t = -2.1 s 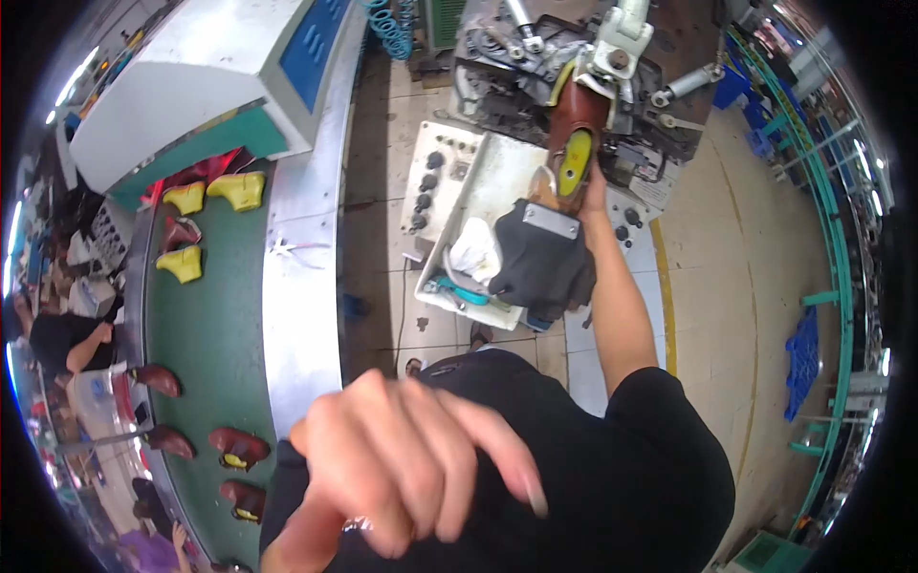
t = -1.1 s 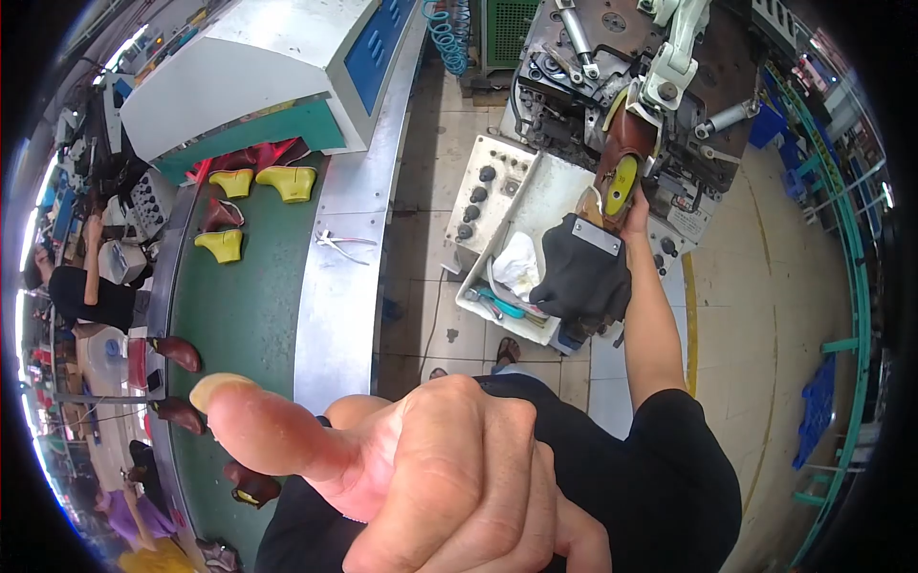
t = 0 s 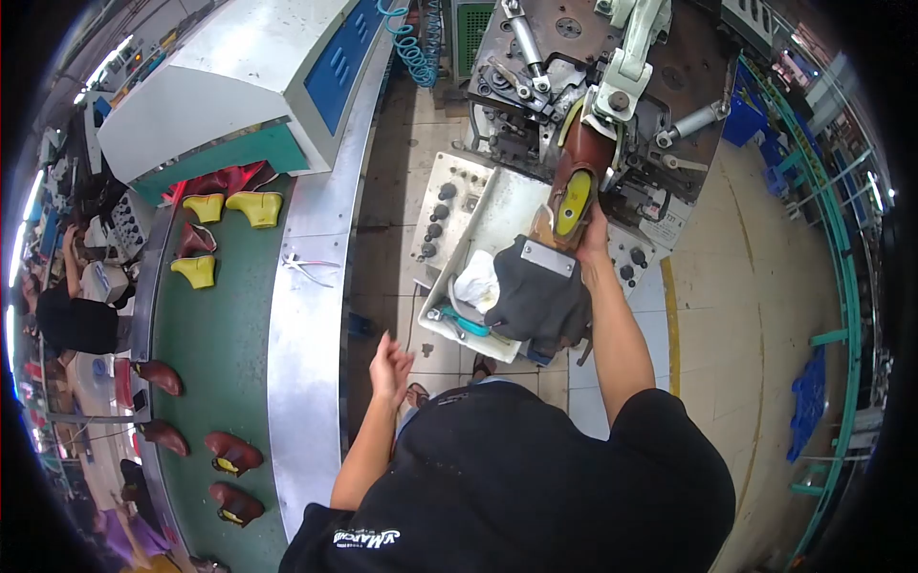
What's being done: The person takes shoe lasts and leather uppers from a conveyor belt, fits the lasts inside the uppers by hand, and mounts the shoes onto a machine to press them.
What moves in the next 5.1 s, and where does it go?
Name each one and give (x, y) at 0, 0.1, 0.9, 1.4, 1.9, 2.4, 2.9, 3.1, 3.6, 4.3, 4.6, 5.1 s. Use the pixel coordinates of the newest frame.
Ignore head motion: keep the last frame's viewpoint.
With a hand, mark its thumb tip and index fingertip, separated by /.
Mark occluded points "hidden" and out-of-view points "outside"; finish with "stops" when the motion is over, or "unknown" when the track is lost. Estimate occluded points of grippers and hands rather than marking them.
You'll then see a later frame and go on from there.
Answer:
brown leather boot on a last: (581, 178) (582, 178) (586, 173) (477, 218) (267, 336) (238, 377) (231, 385) (235, 394) (235, 399) (238, 400) (239, 397) (209, 400)
metal lasting pliers: (307, 268) (307, 268) (307, 268) (307, 268) (307, 268) (307, 268) (307, 268) (301, 263) (182, 363) (161, 343) (175, 332) (300, 264)
left hand: (383, 336)/(398, 345) (378, 365)/(389, 373) (379, 387)/(380, 393) (370, 393)/(373, 394) (207, 372)/(230, 340) (240, 416)/(237, 399) (226, 425)/(221, 405) (229, 432)/(227, 411) (228, 440)/(226, 415) (231, 439)/(229, 417) (234, 437)/(233, 415) (198, 403)/(202, 413)
right hand: (594, 189)/(569, 185) (594, 189)/(569, 184) (601, 188)/(584, 177) (500, 233)/(474, 236) (281, 420)/(282, 399) (289, 386)/(294, 382) (301, 286)/(290, 257) (309, 280)/(302, 257) (175, 380)/(185, 379) (159, 374)/(172, 375) (176, 356)/(185, 359) (311, 279)/(307, 258)

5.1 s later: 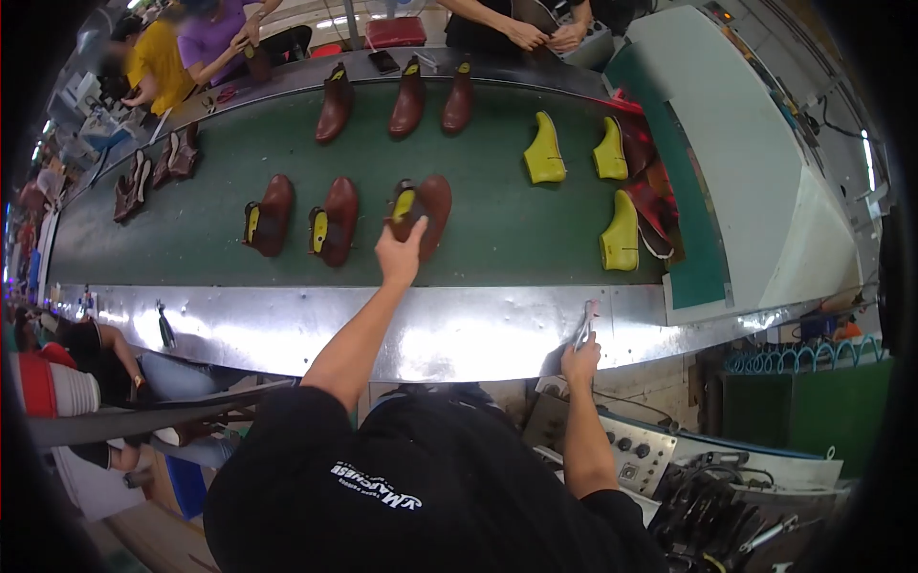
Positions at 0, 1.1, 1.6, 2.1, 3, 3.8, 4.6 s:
brown leather boot on a last: (420, 215) (395, 216) stops
yellow shoe last: (620, 235) (609, 226) (557, 254) (366, 285) (416, 345) (385, 376) (349, 439)
left hand: (422, 221)/(405, 215) (427, 356)/(417, 324) (429, 344)/(416, 320) (321, 227)/(330, 224) (372, 310)/(365, 273) (286, 278)/(336, 268) (222, 384)/(279, 344)
right hand: (572, 345)/(592, 335) (592, 254)/(632, 238) (570, 258)/(555, 269) (400, 396)/(408, 323) (419, 393)/(441, 379) (461, 413)/(484, 393) (434, 438)/(429, 443)

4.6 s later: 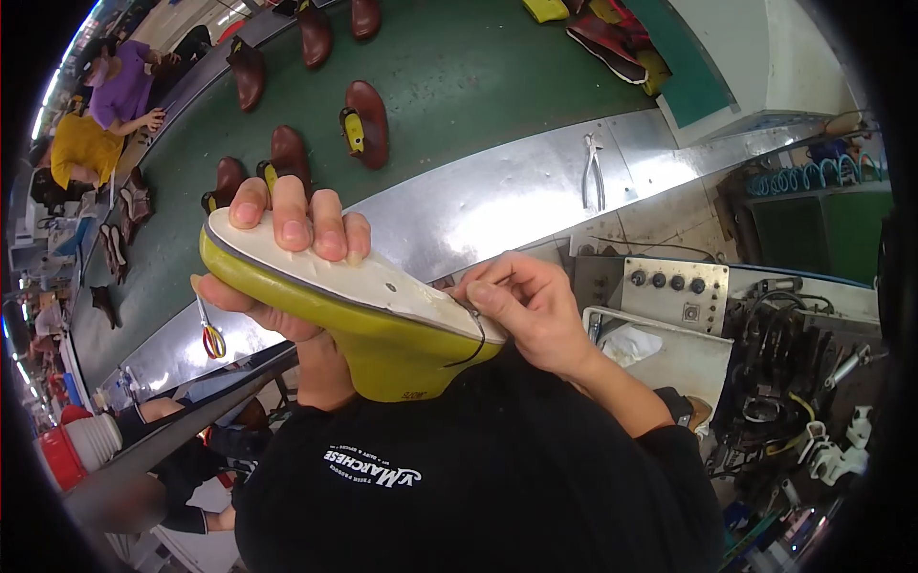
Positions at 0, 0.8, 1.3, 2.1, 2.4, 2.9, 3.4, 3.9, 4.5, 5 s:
yellow shoe last: (366, 318) (470, 194) (500, 192) (526, 218) (522, 217) (527, 200) (524, 211) (524, 211) (524, 211) (542, 248)
brown leather boot upper: (608, 47) (608, 47) (608, 47) (608, 47) (608, 47) (608, 47) (541, 59) (464, 290) (538, 276) (525, 234)
left hand: (194, 309)/(235, 217) (422, 134)/(430, 134) (473, 128)/(475, 121) (507, 183)/(497, 178) (504, 184)/(493, 179) (494, 172)/(483, 167) (467, 128)/(474, 139) (479, 171)/(486, 186) (543, 242)/(542, 236) (531, 187)/(519, 187)
right hand: (475, 289)/(472, 300) (496, 265)/(524, 226) (518, 264)/(549, 237) (537, 271)/(554, 248) (565, 258)/(577, 234) (583, 32)/(586, 41) (592, 61)/(577, 57) (554, 269)/(507, 256) (592, 312)/(557, 289) (574, 264)/(536, 249)

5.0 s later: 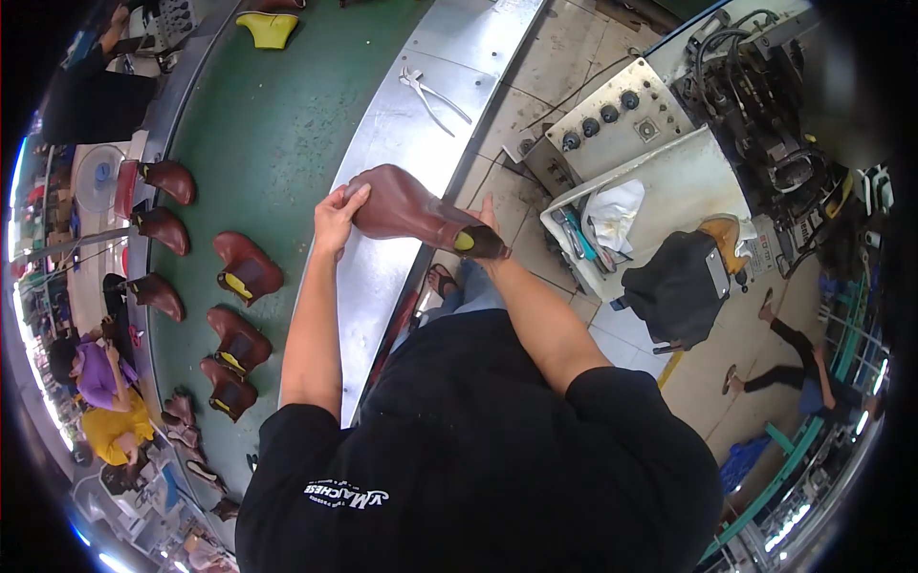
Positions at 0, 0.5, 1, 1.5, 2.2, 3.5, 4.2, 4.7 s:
yellow shoe last: (427, 221) (427, 213) (386, 192) (346, 184) (578, 369) (822, 228) (819, 232) (806, 221)
brown leather boot upper: (417, 213) (414, 207) (384, 190) (361, 184) (556, 272) (784, 196) (780, 199) (771, 193)
left hand: (366, 186)/(364, 192) (365, 169)/(358, 187) (334, 140)/(341, 156) (311, 136)/(321, 146) (641, 174)/(603, 163) (819, 175)/(800, 185) (815, 175)/(789, 184) (783, 174)/(785, 187)
right hand: (489, 192)/(445, 210) (474, 192)/(451, 211) (457, 195)/(436, 211) (390, 253)/(417, 179) (611, 283)/(593, 256) (815, 219)/(798, 198) (816, 221)/(800, 204) (794, 223)/(784, 209)

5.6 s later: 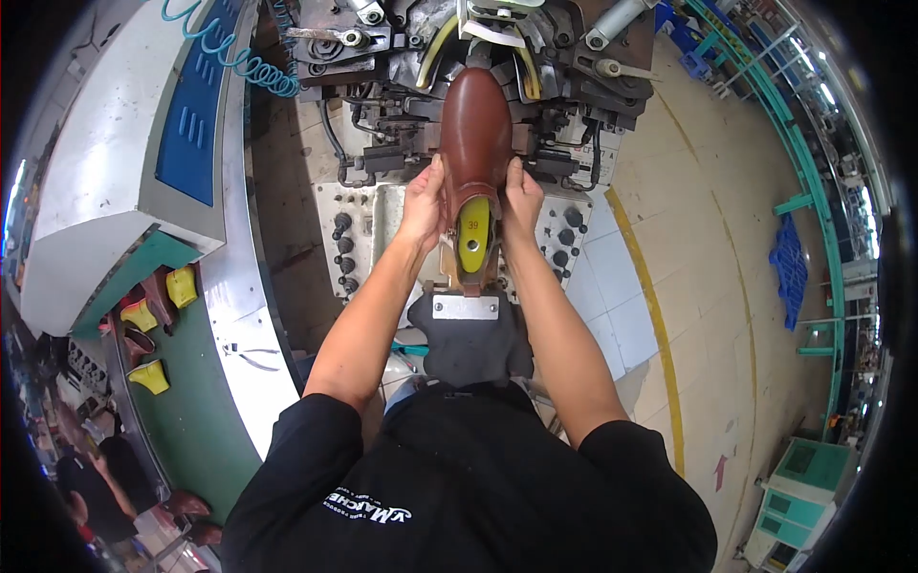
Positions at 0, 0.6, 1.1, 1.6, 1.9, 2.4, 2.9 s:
left hand: (438, 157)/(462, 155) (436, 155)/(460, 154) (385, 326)/(401, 328) outside outside unknown
right hand: (516, 160)/(493, 173) (513, 157)/(493, 166) (500, 182)/(478, 180) (504, 185)/(475, 186) (502, 188)/(474, 185) (504, 183)/(474, 182) (505, 179)/(479, 173)

